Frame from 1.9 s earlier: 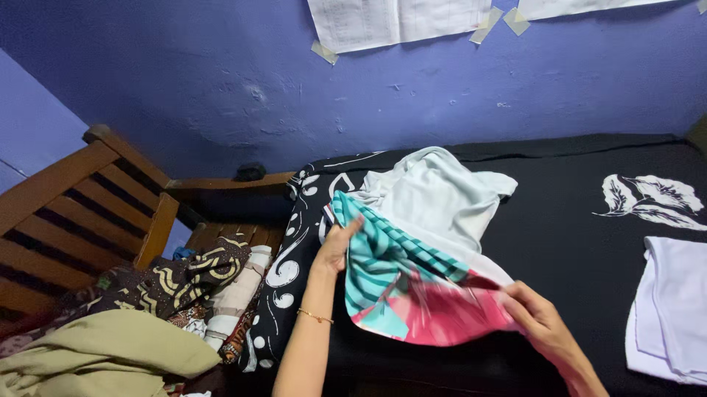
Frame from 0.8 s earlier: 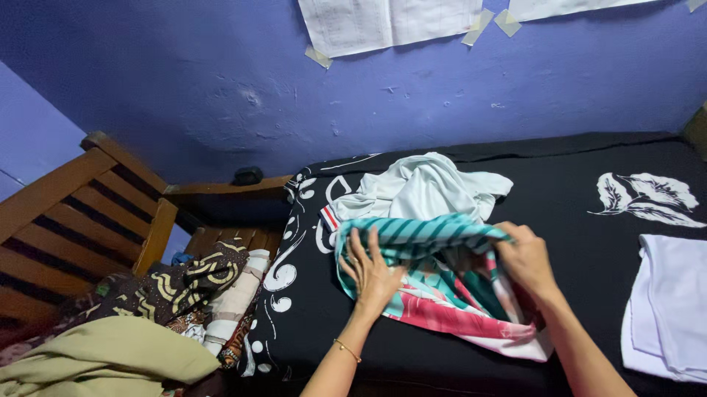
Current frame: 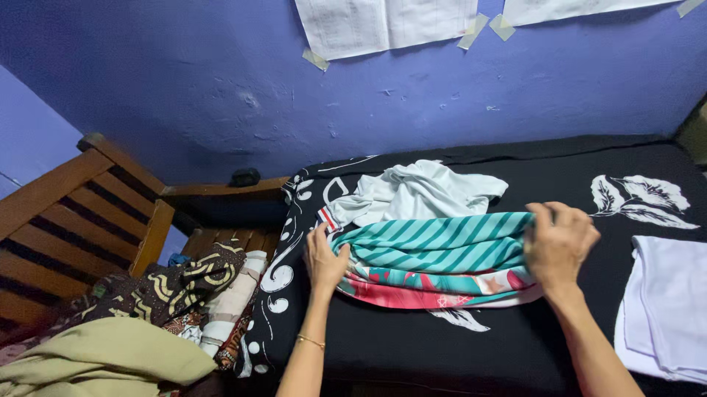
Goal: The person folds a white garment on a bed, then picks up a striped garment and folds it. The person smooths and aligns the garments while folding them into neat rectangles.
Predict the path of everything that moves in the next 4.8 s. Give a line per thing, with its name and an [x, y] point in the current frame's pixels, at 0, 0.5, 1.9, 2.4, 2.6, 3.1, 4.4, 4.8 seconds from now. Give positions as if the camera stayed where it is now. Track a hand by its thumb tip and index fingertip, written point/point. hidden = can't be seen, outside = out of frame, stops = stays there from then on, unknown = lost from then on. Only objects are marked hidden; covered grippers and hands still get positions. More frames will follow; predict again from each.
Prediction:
teal striped shirt with white inside: [431, 243] [439, 241] [449, 254] [458, 275] [455, 281] [453, 276] [454, 284] [460, 289]
left hand: [345, 246]/[327, 228] [417, 270]/[394, 228] [433, 260]/[425, 257] [375, 193]/[374, 193] [403, 225]/[390, 238] [372, 253]/[379, 240] [433, 337]/[421, 333] [451, 330]/[433, 326]
right hand: [530, 229]/[534, 210] [477, 240]/[478, 235] [453, 308]/[460, 291] [482, 362]/[488, 355] [477, 285]/[475, 276] [495, 234]/[486, 233] [446, 212]/[442, 201] [435, 211]/[437, 196]

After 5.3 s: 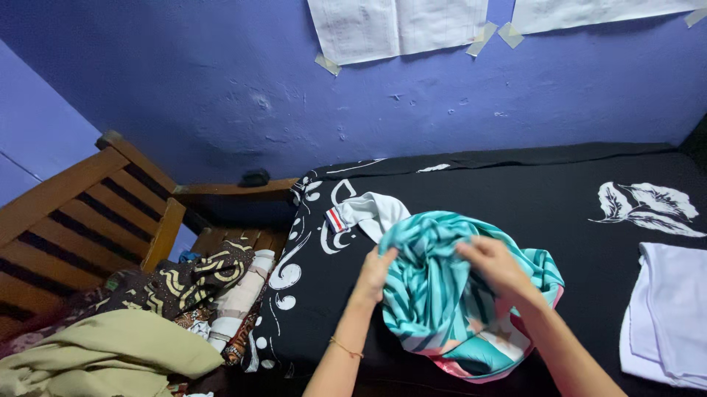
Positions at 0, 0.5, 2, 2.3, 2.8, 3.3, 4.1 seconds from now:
teal striped shirt with white inside: [458, 287] [442, 271] [453, 272] [448, 281] stops
left hand: [397, 247]/[402, 242] [352, 249]/[350, 240] [439, 272]/[430, 265] [432, 302]/[434, 283] [447, 286]/[432, 269] [425, 250]/[435, 246] [372, 251]/[358, 245]
right hand: [459, 245]/[463, 256] [509, 217]/[503, 226] [460, 273]/[445, 258] [448, 242]/[445, 235] [492, 217]/[484, 221] [498, 223]/[502, 223] [480, 260]/[480, 258]

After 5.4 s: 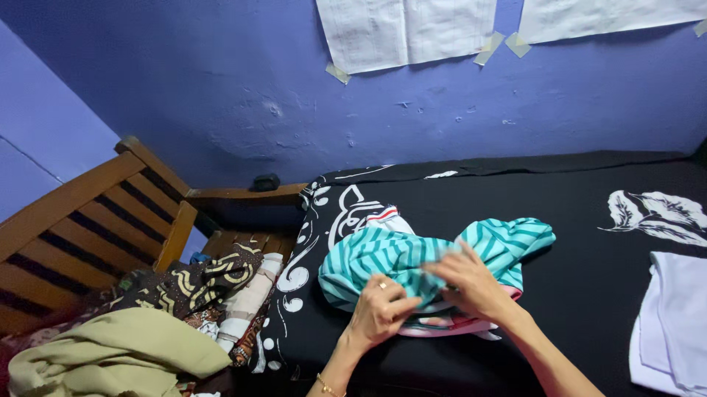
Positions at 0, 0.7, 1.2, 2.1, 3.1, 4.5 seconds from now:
teal striped shirt with white inside: [429, 271] [431, 274] [431, 275] [419, 248] [409, 255] [410, 258]
left hand: [413, 312]/[418, 302] [397, 243]/[393, 256] [399, 252]/[398, 247] [315, 215]/[309, 214] [444, 282]/[443, 282] [450, 267]/[455, 270]
right hand: [442, 290]/[427, 273] [429, 286]/[432, 278] [420, 287]/[417, 284] [539, 203]/[539, 210] [462, 281]/[461, 278] [476, 297]/[472, 284]

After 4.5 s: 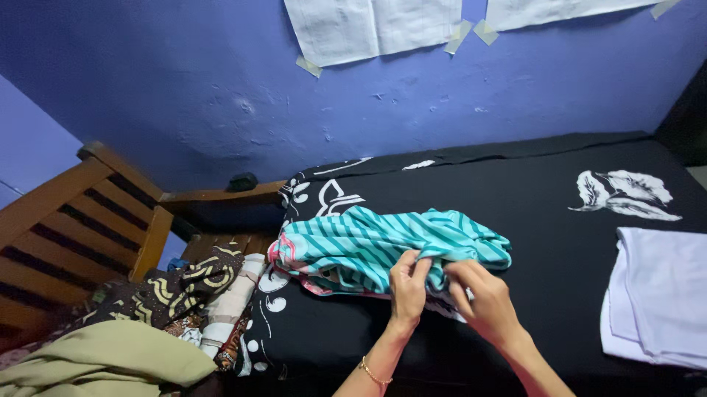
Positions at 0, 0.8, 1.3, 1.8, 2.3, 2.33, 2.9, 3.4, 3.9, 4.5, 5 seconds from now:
left hand: [429, 256]/[433, 259] [422, 281]/[395, 234] [357, 247]/[355, 240] [440, 266]/[441, 263] [422, 271]/[425, 265] [423, 271]/[425, 264] [437, 286]/[431, 277] [408, 262]/[403, 267] [465, 289]/[456, 266] [444, 281]/[445, 276] [423, 266]/[422, 268]
right hand: [454, 284]/[450, 271] [461, 256]/[460, 252] [556, 220]/[554, 221] [464, 282]/[466, 264] [471, 273]/[463, 264] [471, 272]/[463, 264] [454, 289]/[458, 276] [480, 277]/[479, 268] [470, 284]/[476, 278] [479, 281]/[481, 276] [497, 266]/[494, 267]

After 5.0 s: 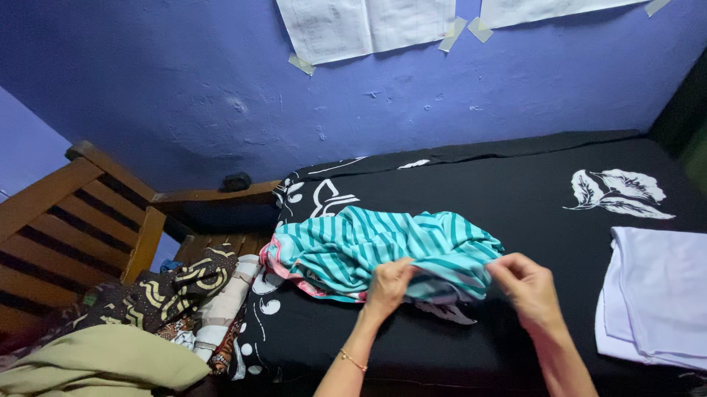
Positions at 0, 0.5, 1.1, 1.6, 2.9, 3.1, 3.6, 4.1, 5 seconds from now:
left hand: [415, 266]/[415, 269] [453, 290]/[432, 285] [400, 271]/[407, 276] [393, 264]/[406, 266] [413, 286]/[410, 282] [403, 285]/[400, 287] [418, 293]/[408, 277] [403, 287]/[409, 284] [382, 269]/[393, 291]
right hand: [489, 266]/[486, 267] [463, 267]/[465, 267] [447, 284]/[447, 282] [442, 280]/[432, 278] [433, 283]/[434, 268] [442, 269]/[439, 271] [445, 261]/[436, 268] [419, 300]/[419, 269] [424, 290]/[410, 277]

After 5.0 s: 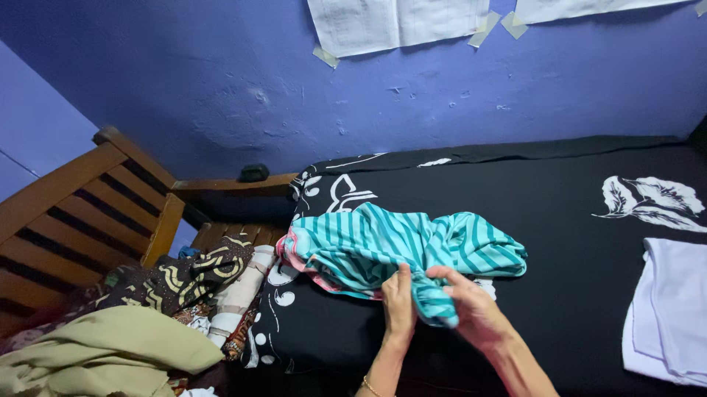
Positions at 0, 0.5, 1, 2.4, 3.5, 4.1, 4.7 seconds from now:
teal striped shirt with white inside: [402, 253] [401, 247] [406, 251] [403, 250] [403, 259] [399, 262] [386, 260]
left hand: [401, 264]/[411, 286] [409, 278]/[419, 279] [408, 283]/[416, 277] [417, 259]/[419, 255] [449, 280]/[450, 279] [429, 290]/[431, 283] [316, 230]/[308, 232]
right hand: [446, 288]/[431, 274] [436, 298]/[440, 274] [460, 283]/[462, 271] [472, 279]/[467, 277] [481, 285]/[483, 278] [505, 284]/[508, 286] [494, 274]/[504, 250]

